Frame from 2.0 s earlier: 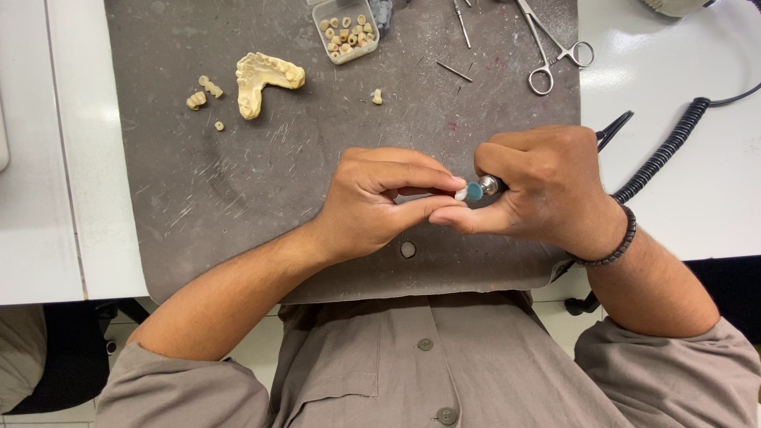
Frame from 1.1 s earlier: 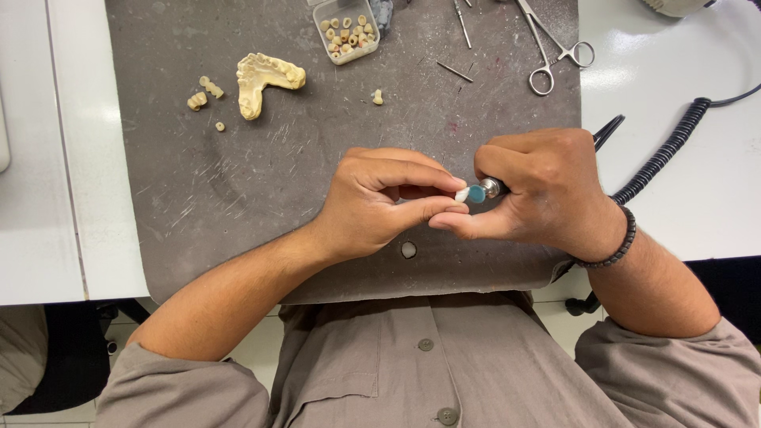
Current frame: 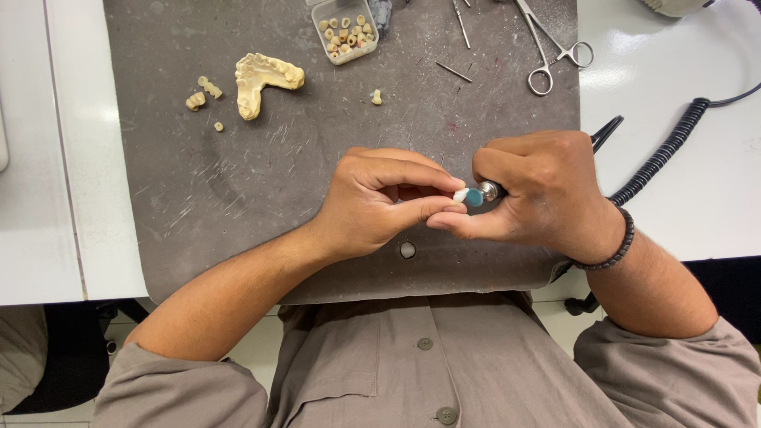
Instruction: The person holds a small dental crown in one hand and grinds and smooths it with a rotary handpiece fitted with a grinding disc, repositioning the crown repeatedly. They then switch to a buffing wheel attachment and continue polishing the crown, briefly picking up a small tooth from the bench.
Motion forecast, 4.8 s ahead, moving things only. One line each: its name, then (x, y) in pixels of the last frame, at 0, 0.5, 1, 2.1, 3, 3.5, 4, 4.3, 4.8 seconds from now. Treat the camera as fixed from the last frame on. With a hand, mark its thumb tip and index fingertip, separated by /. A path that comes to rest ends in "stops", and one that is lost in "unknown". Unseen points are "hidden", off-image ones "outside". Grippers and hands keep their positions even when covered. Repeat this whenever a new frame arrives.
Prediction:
white dental crown: (459, 195) (461, 197) (462, 196) (460, 191) (462, 193) (462, 190) (458, 169) (465, 183) (464, 187)
black rotary handpiece: (501, 189) (503, 186) (504, 185) (502, 184) (504, 184) (502, 186) (528, 184) (512, 174) (503, 179)
teal grinding disc: (473, 197) (475, 195) (477, 192) (473, 191) (477, 192) (474, 193) (508, 200) (485, 178) (475, 187)
left hand: (449, 205)/(457, 188) (451, 210)/(459, 193) (451, 207)/(459, 189) (447, 198)/(463, 184) (450, 202)/(463, 187) (449, 198)/(462, 182) (444, 181)/(453, 164) (447, 194)/(456, 175) (445, 195)/(458, 181)
right hand: (432, 222)/(503, 191) (434, 221)/(504, 189) (433, 221)/(503, 189) (435, 212)/(510, 189) (435, 214)/(510, 190) (436, 213)/(500, 192) (464, 171)/(476, 161) (436, 211)/(511, 177) (435, 213)/(510, 187)

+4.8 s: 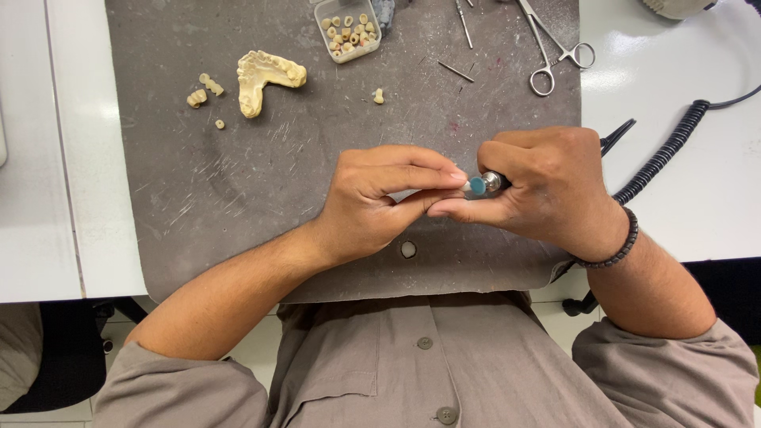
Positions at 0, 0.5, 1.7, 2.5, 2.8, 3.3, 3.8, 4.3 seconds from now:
white dental crown: (465, 187) (467, 187) (469, 191) (468, 190) (469, 191) (467, 187) (455, 163) (459, 177)
black rotary handpiece: (504, 180) (505, 178) (514, 178) (506, 182) (509, 180) (506, 188) (533, 186) (532, 185)
teal grinding disc: (476, 187) (477, 184) (488, 182) (479, 187) (482, 185) (479, 195) (521, 203) (514, 197)
left hand: (447, 195)/(460, 181) (447, 198)/(461, 183) (450, 200)/(462, 187) (448, 199)/(462, 186) (451, 199)/(460, 183) (451, 193)/(459, 178) (443, 174)/(449, 163) (446, 188)/(453, 171)
right hand: (436, 212)/(511, 187) (436, 216)/(513, 187) (437, 216)/(509, 186) (438, 217)/(507, 192) (438, 218)/(511, 191) (440, 215)/(503, 190) (462, 169)/(474, 160) (453, 205)/(502, 178)

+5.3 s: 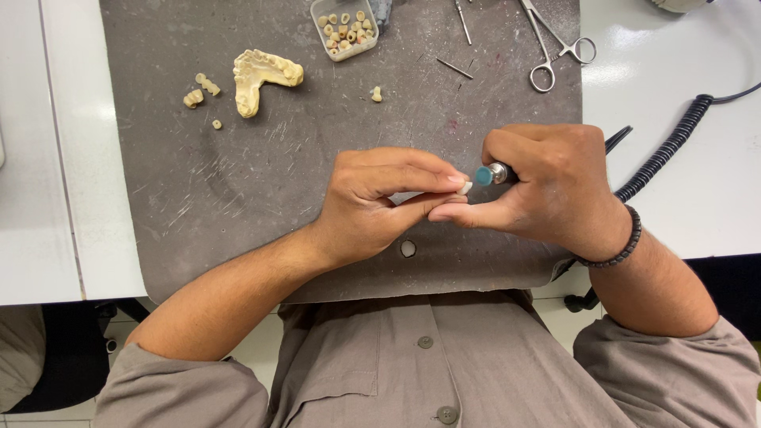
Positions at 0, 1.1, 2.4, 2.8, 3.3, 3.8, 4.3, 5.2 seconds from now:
white dental crown: (465, 188) (467, 187) (463, 189) (462, 189) (463, 191) (447, 167) (438, 146) (448, 169)
black rotary handpiece: (510, 172) (510, 174) (503, 183) (501, 184) (505, 178) (521, 163) (509, 143) (488, 169)
teal grinding disc: (483, 176) (481, 178) (477, 189) (475, 190) (479, 181) (490, 167) (479, 142) (457, 173)
left hand: (448, 200)/(458, 184) (449, 202)/(460, 188) (451, 198)/(460, 183) (449, 197)/(460, 181) (451, 198)/(456, 184) (436, 177)/(445, 162) (428, 161)/(438, 137) (436, 179)/(447, 159)
right hand: (434, 214)/(516, 184) (434, 214)/(512, 185) (434, 216)/(504, 191) (435, 213)/(503, 192) (435, 215)/(508, 187) (469, 179)/(499, 161) (450, 175)/(492, 146) (431, 194)/(497, 176)

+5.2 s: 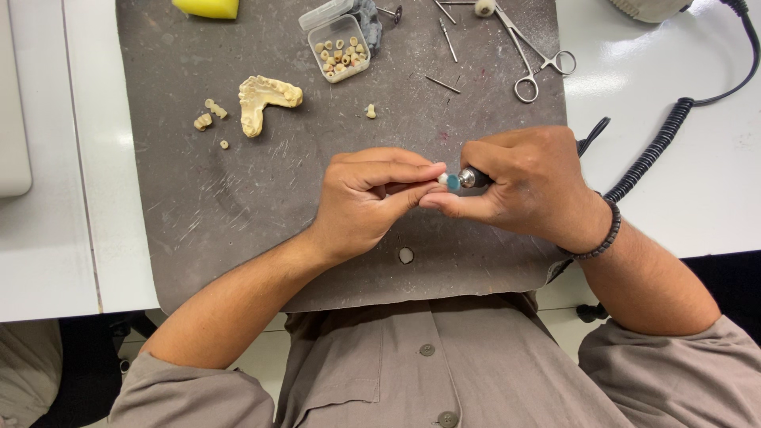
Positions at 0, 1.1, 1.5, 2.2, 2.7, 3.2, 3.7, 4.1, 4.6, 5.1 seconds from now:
white dental crown: (442, 178) (442, 178) (443, 182) (439, 179) hidden hidden hidden hidden hidden (351, 136)
black rotary handpiece: (482, 177) (479, 179) (487, 174) (503, 193) (515, 165) (544, 139) (498, 165) (504, 188) (510, 183) (508, 109)
teal grinding disc: (452, 182) (450, 183) (456, 176) (480, 211) (493, 170) (534, 134) (474, 175) (492, 211) (501, 204) (484, 79)
small beige tooth: (370, 112) (370, 112) (370, 112) (370, 112) (370, 112) (370, 112) (425, 134) (436, 164) (439, 162) (416, 156)
left hand: (432, 188)/(441, 169) (430, 188)/(440, 170) (433, 192)/(442, 173) (434, 190)/(439, 172) (397, 163)/(399, 149) (359, 124)/(366, 92) (413, 140)/(422, 123) (422, 161)/(439, 151) (424, 168)/(435, 155) (328, 100)/(343, 73)
right hand: (429, 203)/(491, 184) (428, 206)/(486, 186) (431, 204)/(485, 184) (452, 182)/(458, 171) (457, 156)/(474, 143) (486, 118)/(504, 116) (440, 153)/(450, 132) (440, 173)/(452, 156) (446, 174)/(462, 154) (462, 112)/(501, 100)

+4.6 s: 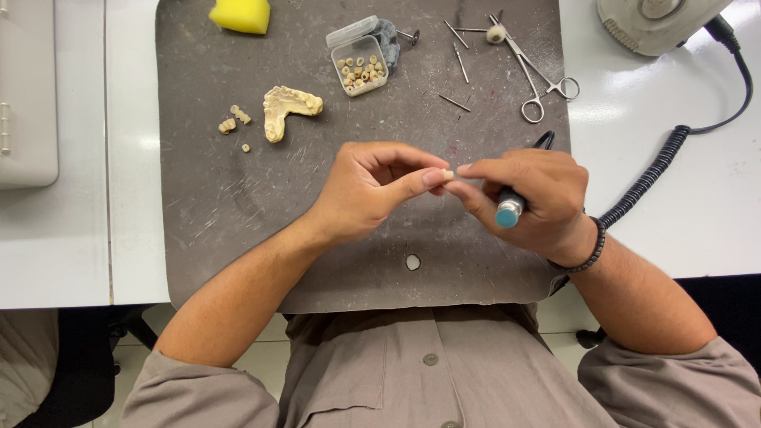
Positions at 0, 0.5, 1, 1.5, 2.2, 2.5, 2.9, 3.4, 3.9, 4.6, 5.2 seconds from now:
white dental crown: hidden (364, 146) (383, 145) (410, 144) (219, 147) stops
black rotary handpiece: (515, 197) (514, 129) (511, 122) (509, 124) (506, 120) (511, 108) (565, 50) (536, 69) (527, 62) (508, 76) (447, 241)
teal grinding disc: (505, 218) (493, 101) (483, 83) (478, 90) (475, 86) (506, 62) outside hidden hidden hidden hidden
small beige tooth: (448, 175) (425, 169) stops
left hand: (432, 179)/(443, 168) (345, 112)/(360, 88) (388, 138)/(396, 121) (409, 155)/(420, 92) (220, 134)/(210, 100) (475, 174)/(466, 93) (618, 82)/(599, 79) (612, 84)/(557, 124) (576, 52)/(571, 100) (489, 6)/outside (366, 274)/(357, 265)
right hand: (453, 187)/(470, 168) (470, 130)/(508, 121) (482, 124)/(512, 94) (482, 126)/(510, 99) (480, 125)/(497, 104) (471, 123)/(497, 109) (511, 97)/(531, 89) (495, 121)/(512, 128) (559, 91)/(506, 133) (519, 91)/(507, 142) (456, 266)/(485, 249)

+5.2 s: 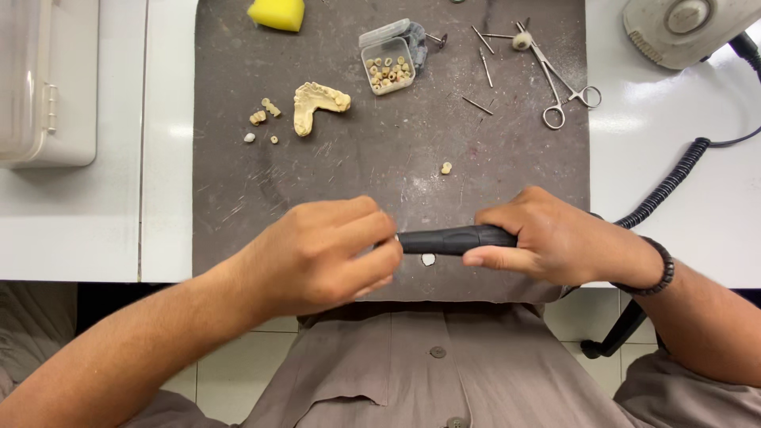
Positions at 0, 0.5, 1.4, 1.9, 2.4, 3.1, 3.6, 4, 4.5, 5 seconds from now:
black rotary handpiece: (461, 240) (525, 217) (572, 133) (560, 134) (542, 172) (533, 172) (538, 175) (534, 181) (505, 219) (573, 187)
white buffing wheel: (521, 40) (521, 40) (521, 40) (545, 25) (503, 100) (503, 109) (509, 130) (493, 142) (457, 233) (588, 128)
left hand: (383, 266)/(377, 256) (287, 214)/(282, 223) (406, 86)/(418, 49) (543, 19)/(562, 7) (483, 82)/(514, 93) (482, 92)/(509, 104) (496, 116)/(513, 125) (497, 145)/(527, 115) (451, 233)/(477, 162) (574, 216)/(591, 181)
right hand: (469, 264)/(499, 250) (519, 240)/(548, 246) (571, 151)/(572, 185) (565, 152)/(556, 184) (545, 189)/(549, 208) (535, 187)/(546, 208) (541, 188)/(546, 208) (534, 196)/(549, 211) (508, 235)/(518, 222) (554, 222)/(530, 197)

